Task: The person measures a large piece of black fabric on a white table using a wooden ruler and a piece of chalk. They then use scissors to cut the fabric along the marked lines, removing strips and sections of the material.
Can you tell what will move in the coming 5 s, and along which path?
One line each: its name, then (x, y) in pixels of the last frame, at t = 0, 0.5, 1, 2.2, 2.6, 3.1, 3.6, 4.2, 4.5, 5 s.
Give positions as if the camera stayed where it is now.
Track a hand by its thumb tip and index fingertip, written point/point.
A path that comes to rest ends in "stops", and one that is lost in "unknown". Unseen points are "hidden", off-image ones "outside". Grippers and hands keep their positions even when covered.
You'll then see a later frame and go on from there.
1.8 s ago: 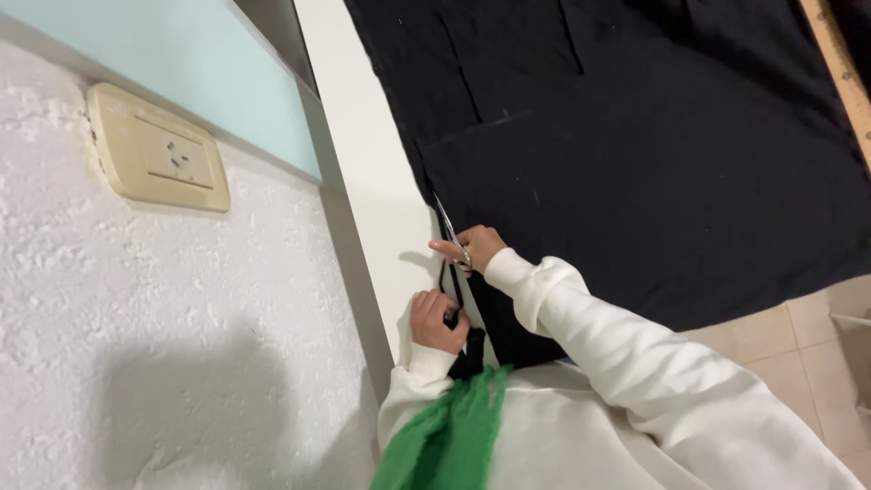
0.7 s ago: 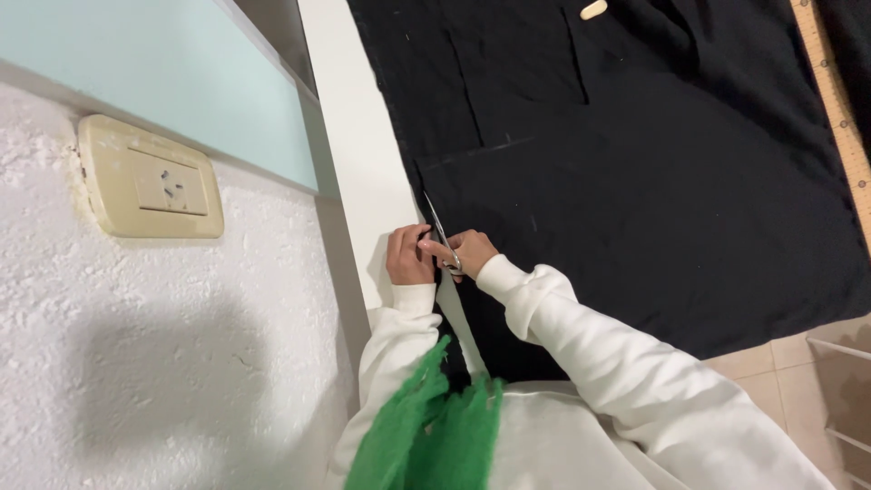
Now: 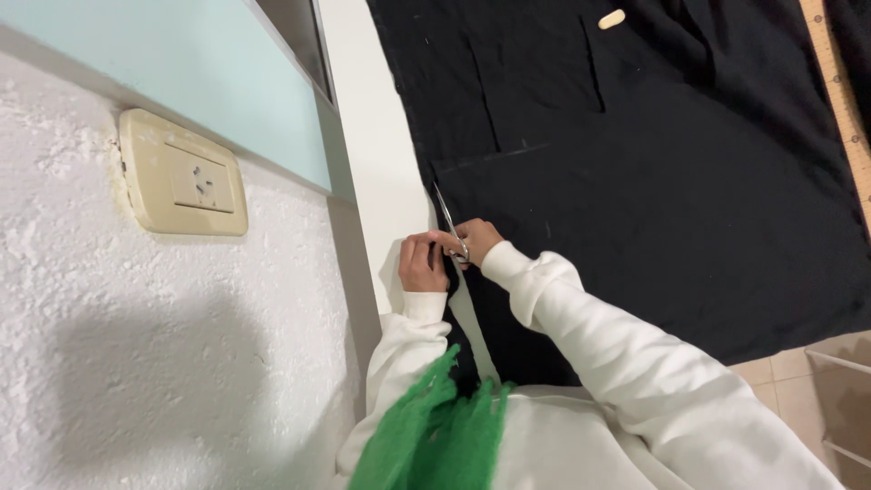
metal scissors: (453, 230) (448, 209) (442, 190) (429, 155) (427, 143) (421, 128) (419, 119) (415, 92) (416, 90) (419, 77)
narrow black fabric strip: (446, 272) (450, 270) (452, 270) (448, 259) stops
left hand: (435, 244)/(433, 235) (438, 248)/(438, 239) (440, 251)/(441, 243) (440, 252)/(441, 244) (439, 250)/(440, 243) (439, 252)/(440, 245) (444, 258)/(442, 249) (446, 262)/(445, 252) (446, 263)/(445, 254) (449, 270)/(449, 260)
right hand: (427, 233)/(451, 255) (421, 211)/(446, 237) (416, 195)/(443, 220) (402, 158)/(431, 181) (397, 144)/(427, 169) (391, 130)/(423, 156) (390, 121)/(420, 147) (386, 88)/(413, 126) (386, 86)/(415, 120) (388, 71)/(414, 108)

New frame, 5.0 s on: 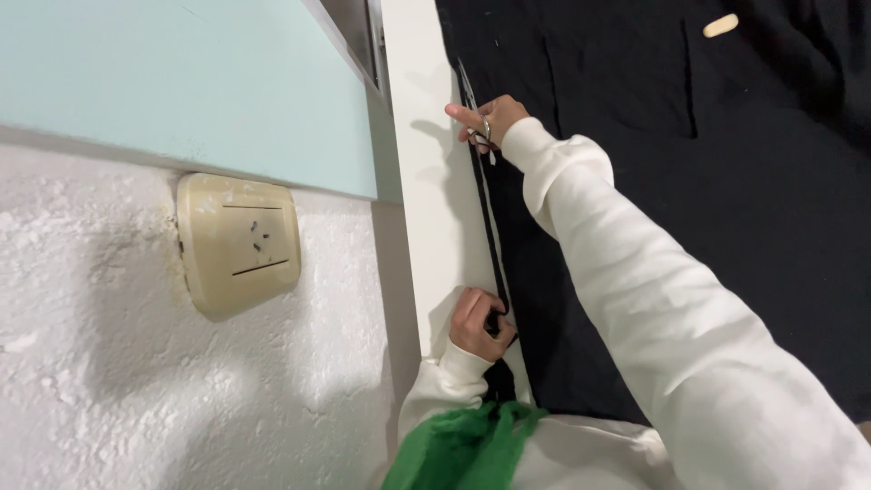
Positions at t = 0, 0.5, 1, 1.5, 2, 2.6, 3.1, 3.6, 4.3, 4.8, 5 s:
metal scissors: (475, 112) (471, 98) (470, 82) (466, 68) (458, 63) (620, 275) (714, 463) outside outside outside outside
narrow black fabric strip: (501, 302) (504, 306) (505, 310) (505, 311) (503, 314) (465, 297) (488, 356) (423, 353) (490, 273) stops
left hand: (498, 319)/(499, 310) (498, 321)/(498, 313) (496, 324)/(497, 316) (496, 329)/(496, 320) (494, 330)/(494, 320) (461, 302)/(455, 299) (507, 424)/(498, 385) (446, 455)/(437, 462) (442, 319)/(422, 300) (473, 338)/(476, 316) (545, 326)/(550, 299)
right hand: (443, 107)/(467, 142) (442, 87)/(463, 124) (437, 74)/(460, 112) (433, 62)/(457, 103) (425, 59)/(454, 94) (602, 280)/(590, 301) (686, 463)/(671, 465) outside outside outside outside

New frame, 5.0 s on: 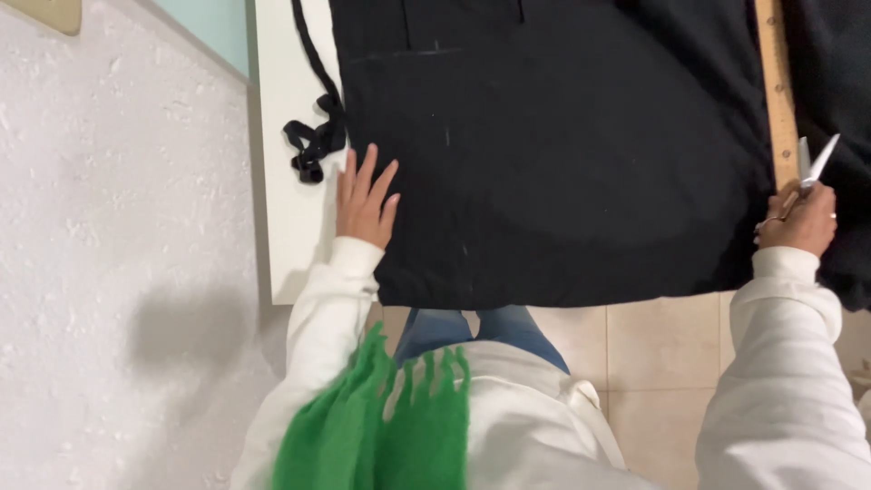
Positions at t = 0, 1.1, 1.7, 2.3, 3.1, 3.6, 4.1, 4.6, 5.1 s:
metal scissors: (804, 185) (849, 214) (608, 296) (573, 358) (532, 342) (543, 358) (542, 356) (539, 350) (535, 339)
wooden ruler: (773, 48) (794, 195) stops
left hand: (389, 195)/(389, 165) (505, 347)/(502, 320) (492, 303)/(487, 290) (504, 308)/(504, 304) (511, 310)/(512, 306) (511, 310)/(511, 304) (505, 305)/(505, 305) (508, 307)/(508, 308) (511, 307)/(513, 308)
right hand: (777, 204)/(799, 201) (786, 221)/(816, 207) (596, 280)/(605, 287) (567, 360)/(563, 353) (516, 363)/(529, 361) (531, 378)/(542, 381) (533, 379)/(536, 383) (525, 371)/(533, 372) (514, 359)/(533, 365)

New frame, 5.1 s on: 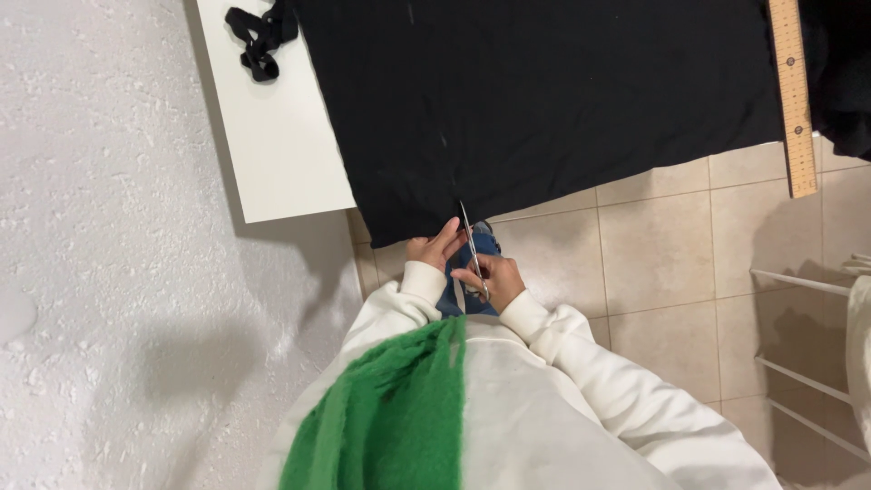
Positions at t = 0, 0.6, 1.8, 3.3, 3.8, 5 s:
metal scissors: (475, 255) (473, 246) (470, 224) (470, 212) (469, 209) (470, 198)
left hand: (453, 221)/(456, 223) (453, 225)/(454, 222) (453, 227)/(455, 224) (460, 228)/(454, 236) (449, 221)/(450, 219) (452, 248)/(463, 230)
right hand: (451, 274)/(472, 282) (453, 261)/(471, 274) (451, 235)/(462, 250) (450, 222)/(457, 237) (448, 218)/(459, 235) (450, 197)/(463, 227)

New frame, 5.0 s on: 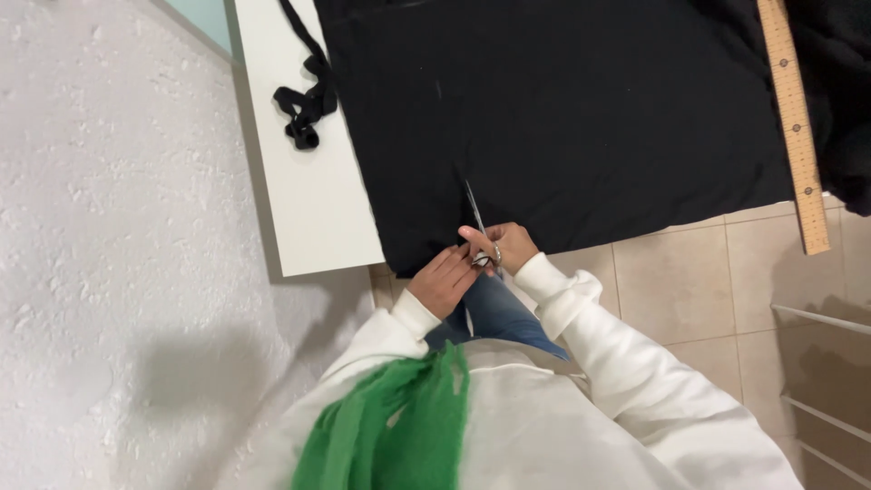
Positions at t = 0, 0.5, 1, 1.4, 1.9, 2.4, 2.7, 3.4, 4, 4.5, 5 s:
metal scissors: (482, 231) (463, 244) (465, 244) (468, 235) (458, 216) (458, 205) (456, 203) (451, 188) (450, 170) (450, 170) (452, 161)
left hand: (465, 279)/(475, 262) (459, 297)/(466, 261) (467, 303)/(469, 272) (467, 303)/(469, 271) (465, 302)/(477, 263) (464, 307)/(484, 263) (463, 306)/(483, 264) (463, 309)/(483, 265) (457, 305)/(483, 269) (455, 250)/(475, 224) (460, 249)/(478, 221)
right hand: (462, 230)/(475, 259) (444, 247)/(455, 271) (448, 256)/(454, 270) (450, 249)/(461, 265) (442, 229)/(454, 247) (439, 217)/(450, 235) (435, 214)/(451, 233) (430, 198)/(444, 215) (427, 177)/(441, 200) (428, 176)/(440, 196) (428, 169)/(441, 188)

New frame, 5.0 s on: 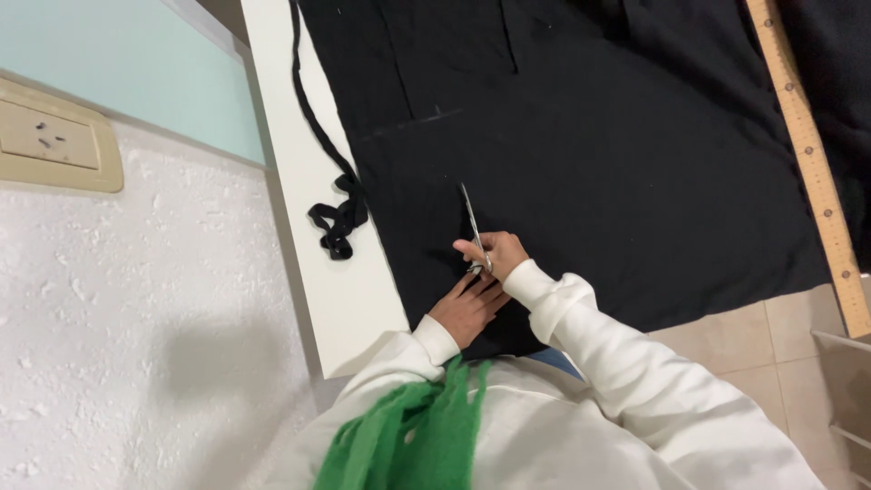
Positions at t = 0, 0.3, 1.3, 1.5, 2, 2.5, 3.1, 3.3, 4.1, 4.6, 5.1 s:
metal scissors: (476, 234) (474, 228) (476, 210) (475, 206) (472, 194) (470, 188) (468, 178) (469, 177) (466, 164) (462, 155) (461, 145)
left hand: (492, 314)/(507, 287) (489, 312)/(505, 285) (487, 315)/(507, 290) (490, 317)/(507, 291) (490, 319)/(508, 291) (492, 313)/(509, 288) (486, 263)/(486, 227) stops
right hand: (454, 244)/(469, 258) (454, 238)/(470, 254) (455, 218)/(468, 235) (453, 213)/(467, 231) (450, 204)/(467, 223) (450, 195)/(465, 212) (448, 179)/(463, 205) (448, 182)/(462, 202) (444, 165)/(461, 190) (443, 156)/(457, 181) (441, 148)/(455, 173)

